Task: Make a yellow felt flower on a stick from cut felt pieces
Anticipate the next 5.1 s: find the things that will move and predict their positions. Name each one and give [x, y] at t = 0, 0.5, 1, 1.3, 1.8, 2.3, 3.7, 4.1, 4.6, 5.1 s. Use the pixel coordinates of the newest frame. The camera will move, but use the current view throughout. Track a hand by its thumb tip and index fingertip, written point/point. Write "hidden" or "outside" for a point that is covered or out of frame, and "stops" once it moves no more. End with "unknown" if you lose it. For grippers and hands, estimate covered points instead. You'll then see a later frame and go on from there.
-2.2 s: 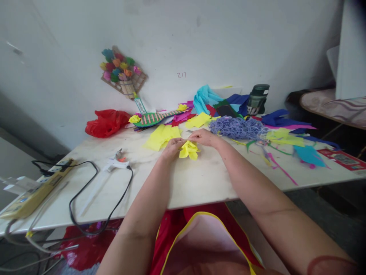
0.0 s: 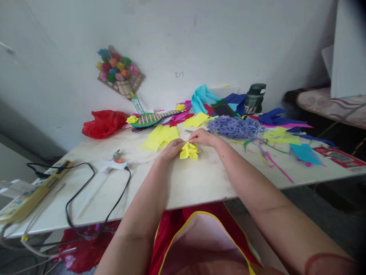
left hand: [189, 145]/[186, 146] [188, 143]/[184, 146] [188, 142]/[183, 146] [189, 144]/[184, 146] [189, 143]/[185, 145] [189, 144]/[184, 146] [188, 144]/[185, 145] [182, 138]/[182, 139] [185, 142]/[181, 145] [185, 143]/[181, 141]

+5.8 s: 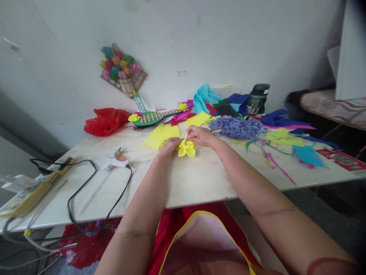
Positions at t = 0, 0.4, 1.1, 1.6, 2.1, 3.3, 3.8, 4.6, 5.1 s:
left hand: [185, 139]/[181, 143] [187, 141]/[183, 144] [189, 143]/[184, 145] [190, 143]/[185, 145] [187, 144]/[184, 146] [190, 147]/[187, 146] [189, 146]/[187, 146] [184, 144]/[186, 141] [187, 150]/[187, 139]

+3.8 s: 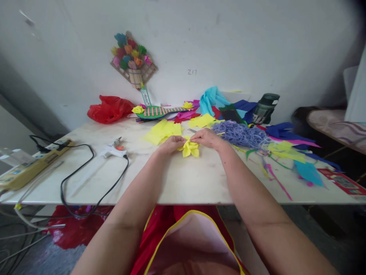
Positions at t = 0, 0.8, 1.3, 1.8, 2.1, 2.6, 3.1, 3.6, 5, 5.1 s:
yellow felt flower: [190, 149] [189, 145] [189, 145] [189, 145] [188, 144] [187, 142] [185, 141] [183, 140] [184, 136] [185, 135]
thin wooden stick: [204, 137] [203, 137] [204, 136] [205, 136] [205, 135] [205, 135] [206, 135] [204, 135] [196, 127] [197, 126]
left hand: [189, 145]/[187, 145] [185, 142]/[186, 140] [187, 149]/[188, 139] [186, 146]/[187, 139] [184, 146]/[186, 137] [183, 144]/[185, 137] [182, 142]/[182, 135] [182, 141]/[181, 134] [182, 139]/[178, 130] [184, 140]/[179, 131]
right hand: [191, 141]/[188, 141] [192, 138]/[188, 137] [192, 138]/[188, 137] [192, 138]/[189, 135] [192, 137]/[188, 135] [193, 136]/[189, 133] [195, 135]/[192, 133] [197, 134]/[197, 136] [190, 132]/[192, 136] [192, 132]/[194, 135]

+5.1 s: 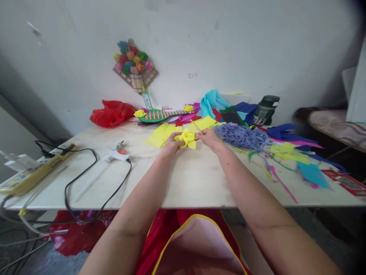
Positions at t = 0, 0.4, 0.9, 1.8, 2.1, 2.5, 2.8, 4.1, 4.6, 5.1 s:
yellow felt flower: [188, 138] [190, 140] [190, 151] stops
thin wooden stick: [199, 129] [200, 128] [195, 134] [193, 135] [194, 135] [194, 135] [193, 138] [196, 138] stops
left hand: [186, 142]/[181, 134] [185, 136]/[183, 136] [188, 137]/[184, 138] [187, 141]/[181, 143] stops
right hand: [194, 134]/[196, 138] [197, 134]/[198, 136] [193, 142]/[194, 144] [191, 142]/[191, 142] [192, 142]/[192, 143] [191, 143]/[191, 143] [192, 144]/[193, 145] [190, 139]/[188, 141] [191, 138]/[192, 143] [191, 136]/[196, 142]

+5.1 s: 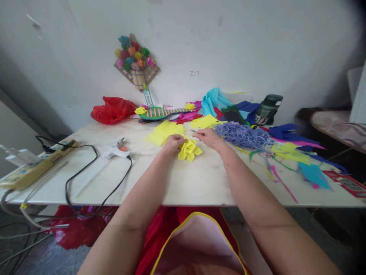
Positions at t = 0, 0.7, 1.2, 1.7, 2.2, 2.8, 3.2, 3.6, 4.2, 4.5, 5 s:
right hand: [192, 135]/[197, 141] [191, 134]/[197, 140] [190, 135]/[194, 141] [189, 138]/[188, 141] [190, 141]/[186, 140] stops

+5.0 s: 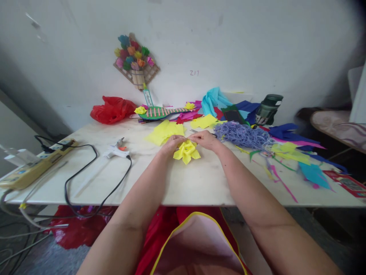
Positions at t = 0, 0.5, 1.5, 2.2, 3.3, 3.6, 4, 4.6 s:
right hand: [188, 139]/[185, 140] [189, 140]/[187, 142] [189, 141]/[187, 143] [190, 141]/[187, 143] [189, 143]/[189, 145] [189, 142]/[188, 144] [190, 141]/[187, 143] [193, 136]/[193, 141]

